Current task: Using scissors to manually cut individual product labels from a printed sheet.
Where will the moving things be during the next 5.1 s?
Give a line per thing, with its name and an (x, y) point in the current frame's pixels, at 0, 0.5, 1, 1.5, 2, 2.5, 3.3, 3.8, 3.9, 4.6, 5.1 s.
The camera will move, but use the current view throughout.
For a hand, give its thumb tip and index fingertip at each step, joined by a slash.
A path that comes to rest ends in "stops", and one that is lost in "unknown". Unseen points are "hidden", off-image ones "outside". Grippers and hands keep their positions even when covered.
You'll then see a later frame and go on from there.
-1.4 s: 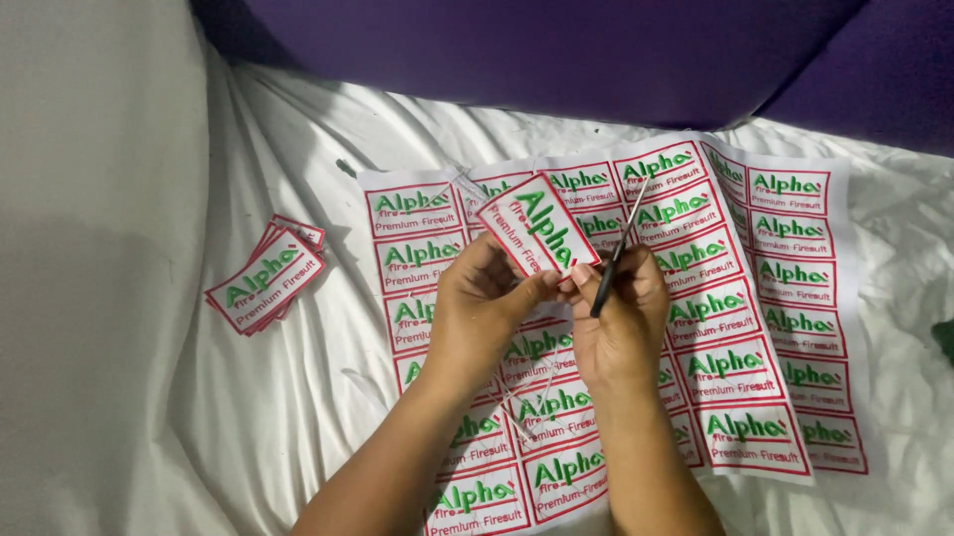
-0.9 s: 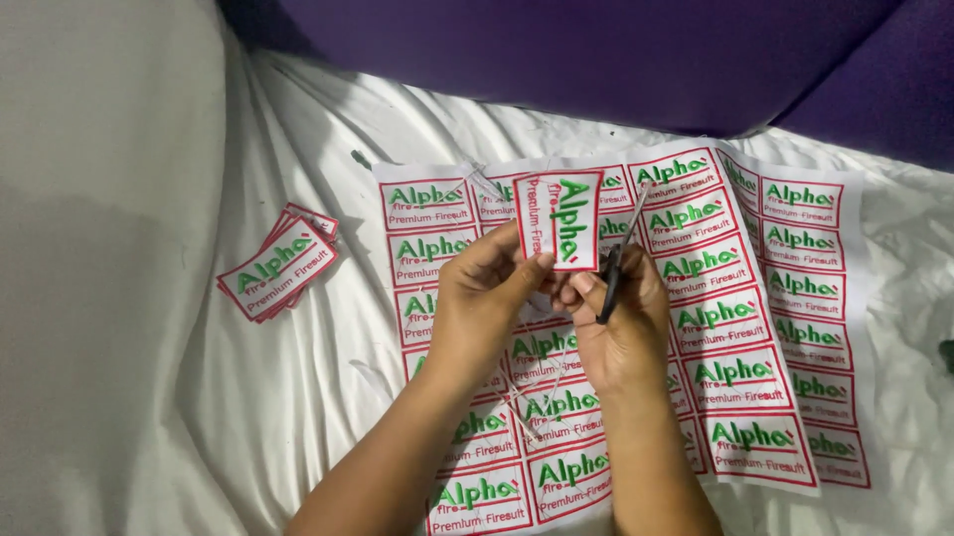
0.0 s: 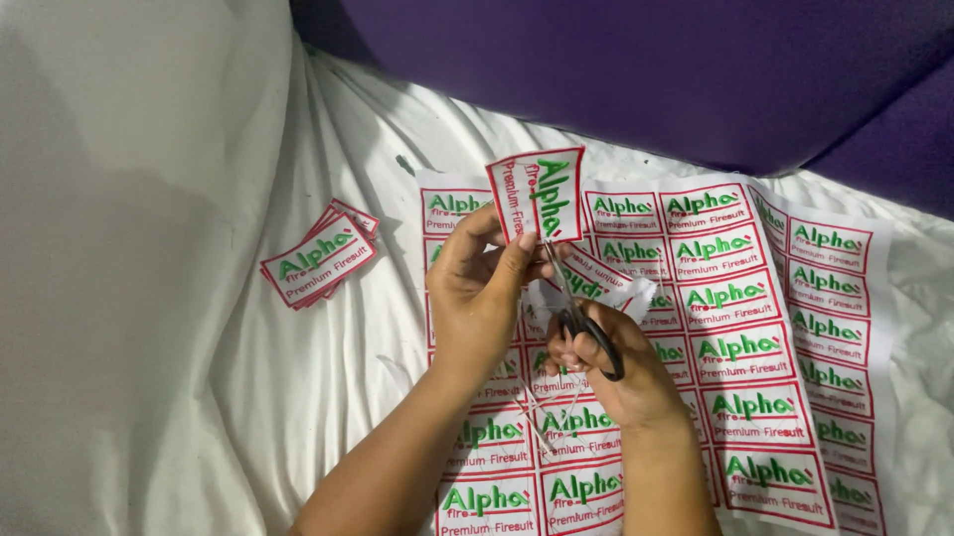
red-bordered Alpha label: (538, 198) (538, 207) (551, 221) (555, 223) (548, 206) (544, 200) (536, 206) (553, 226) (554, 227) (551, 256) (529, 201)
black-handled scissors: (572, 310) (573, 309) (575, 309) (574, 310) (578, 309) (574, 309) (580, 308) (580, 307) (580, 307) (577, 310) (598, 297)
left hand: (527, 234)/(518, 207) (524, 235)/(516, 215) (528, 238)/(522, 225) (526, 240)/(517, 234) (526, 238)/(515, 229) (528, 236)/(512, 223) (523, 234)/(509, 222) (524, 236)/(517, 232) (524, 237)/(517, 234) (519, 235)/(514, 239) (524, 232)/(507, 225)
right hand: (574, 334)/(571, 354) (579, 335)/(568, 358) (572, 333)/(579, 354) (563, 334)/(578, 347) (575, 327)/(581, 353) (569, 331)/(581, 354) (576, 326)/(577, 354) (580, 324)/(580, 354) (582, 325)/(582, 354) (578, 328)/(586, 355) (599, 318)/(594, 346)

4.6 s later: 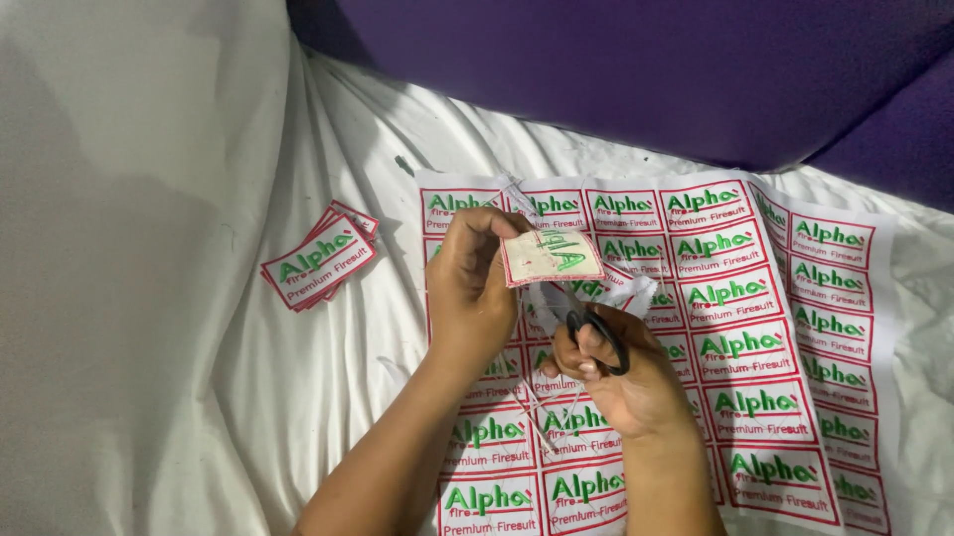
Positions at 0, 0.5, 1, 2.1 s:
red-bordered Alpha label: (550, 255) (527, 200) (593, 246) (612, 271)
black-handled scissors: (577, 308) (597, 295) (661, 284) (671, 293)
left hand: (518, 234)/(512, 238) (523, 231)/(506, 224) (582, 266)/(565, 258) (605, 298)/(599, 289)
right hand: (577, 326)/(586, 353) (598, 316)/(594, 344) (614, 294)/(645, 300) (630, 281)/(656, 305)

